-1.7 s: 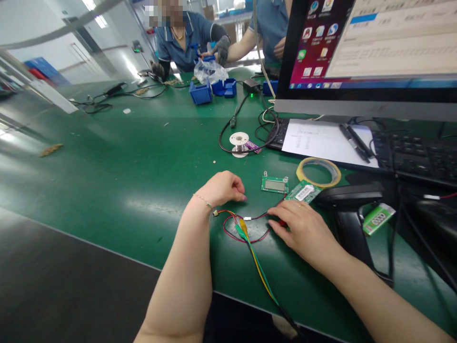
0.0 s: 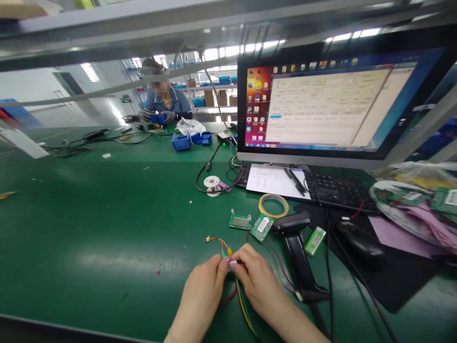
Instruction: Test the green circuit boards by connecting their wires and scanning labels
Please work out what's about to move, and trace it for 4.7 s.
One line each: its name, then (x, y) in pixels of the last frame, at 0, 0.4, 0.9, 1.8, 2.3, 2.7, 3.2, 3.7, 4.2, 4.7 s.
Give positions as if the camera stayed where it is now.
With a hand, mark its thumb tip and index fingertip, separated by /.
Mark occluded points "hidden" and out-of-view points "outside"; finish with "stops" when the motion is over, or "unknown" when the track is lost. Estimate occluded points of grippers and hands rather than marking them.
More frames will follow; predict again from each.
green and red battery with wire connector: hidden (259, 263) (261, 261) (257, 253) stops
left hand: (226, 259)/(225, 279) (224, 256)/(217, 281) (216, 249)/(208, 273) (251, 320)/(261, 312) (246, 323)/(250, 328) (257, 303)/(264, 305) (252, 301)/(259, 302) (251, 299)/(257, 308) stops
right hand: (234, 263)/(231, 271) (227, 257)/(224, 285) (241, 237)/(247, 259) (304, 307)/(296, 296) (291, 293)/(289, 294) (265, 306)/(258, 295) (259, 299)/(264, 295) (259, 307)/(265, 303) (257, 307)/(258, 293) (271, 215)/(270, 207)

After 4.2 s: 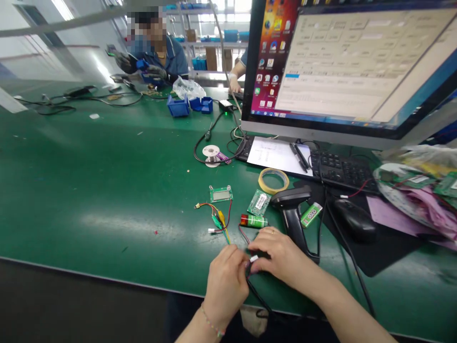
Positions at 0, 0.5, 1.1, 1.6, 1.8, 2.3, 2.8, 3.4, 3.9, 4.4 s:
green circuit board with white barcode label: (259, 203) (259, 203) (258, 203) (251, 196) (260, 201) (266, 195) (253, 197) (264, 204) (264, 204) (260, 211)
green and red battery with wire connector: (253, 221) (253, 221) (253, 221) (253, 221) (253, 221) (253, 221) (253, 221) (253, 221) (253, 221) (239, 217)
left hand: (240, 261)/(248, 270) (241, 261)/(249, 268) (242, 262)/(250, 269) (243, 261)/(251, 269) (244, 262)/(252, 269) (244, 262)/(251, 268) (241, 261)/(247, 267) (236, 253)/(241, 260) (247, 237)/(237, 256) (238, 231)/(230, 259)
right hand: (249, 265)/(251, 254) (272, 187)/(271, 180) (253, 188)/(256, 176) (252, 209)/(239, 182) (273, 210)/(252, 174) (280, 195)/(259, 167) (247, 205)/(246, 180) (240, 257)/(241, 249) (241, 243)/(249, 259) (252, 238)/(252, 249)

